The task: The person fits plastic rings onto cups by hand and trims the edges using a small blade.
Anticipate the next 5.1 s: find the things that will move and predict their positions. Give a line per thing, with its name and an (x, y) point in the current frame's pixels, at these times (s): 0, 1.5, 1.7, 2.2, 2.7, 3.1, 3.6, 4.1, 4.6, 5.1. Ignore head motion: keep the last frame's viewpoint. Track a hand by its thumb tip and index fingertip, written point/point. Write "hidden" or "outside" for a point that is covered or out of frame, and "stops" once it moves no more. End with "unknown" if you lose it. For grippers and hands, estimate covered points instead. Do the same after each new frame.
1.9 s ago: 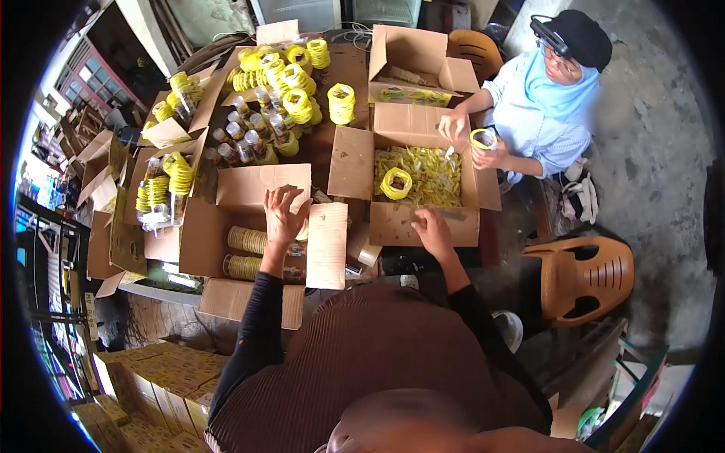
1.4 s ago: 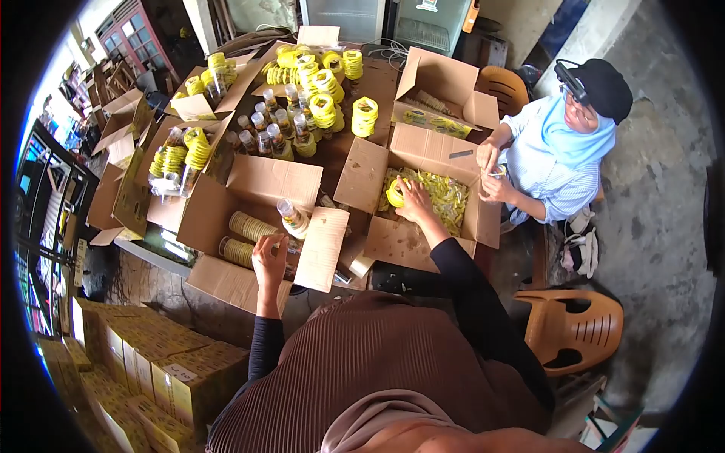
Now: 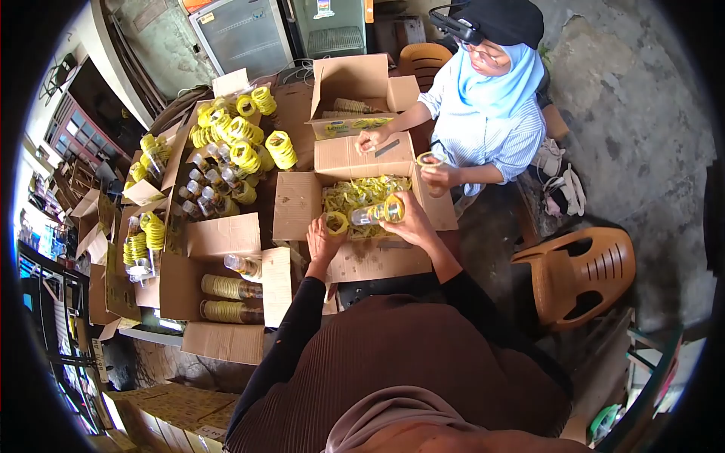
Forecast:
clear plastic cup with yellow ring: (378, 212) (384, 256) (389, 254) (399, 252) (389, 260) (365, 247) (387, 247) (394, 254) (390, 244) (369, 236)
left hand: (346, 232)/(327, 212) (394, 269)/(381, 245) (398, 268)/(394, 251) (402, 262)/(395, 243) (394, 269)/(383, 253) (382, 258)/(356, 230) (398, 257)/(386, 232) (400, 268)/(391, 245) (393, 255)/(382, 234) (382, 246)/(360, 224)
right hand: (382, 221)/(395, 191) (383, 245)/(384, 240) (384, 243)/(387, 238) (395, 230)/(398, 230) (388, 233)/(388, 233) (403, 218)/(408, 214) (396, 227)/(398, 221) (398, 241)/(396, 234) (394, 223)/(391, 215) (399, 215)/(397, 202)

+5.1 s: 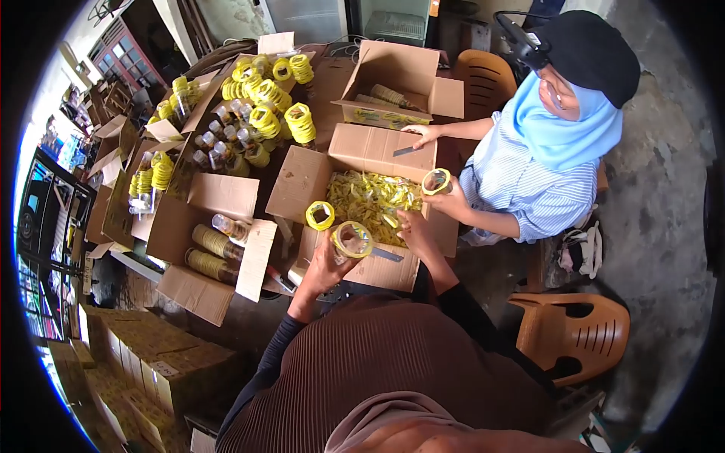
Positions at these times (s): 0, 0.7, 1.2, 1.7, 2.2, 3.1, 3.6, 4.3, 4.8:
clear plastic cup with yellow ring: (350, 241) (369, 261) (373, 256) (347, 250) (365, 252) (377, 263) (379, 258) (383, 254) (369, 244)
left hand: (360, 255)/(345, 225) (368, 276)/(361, 248) (371, 267)/(362, 240) (357, 263)/(339, 234) (372, 263)/(359, 233) (380, 277)/(375, 251) (383, 271)/(383, 250) (382, 264)/(378, 240) (376, 256)/(362, 224)
right hand: (396, 225)/(398, 211) (370, 249)/(378, 244) (382, 223)/(383, 229) (399, 228)/(405, 223) (397, 228)/(398, 222) (378, 253)/(386, 247) (384, 243)/(389, 244) (392, 231)/(396, 231) (399, 226)/(404, 225)

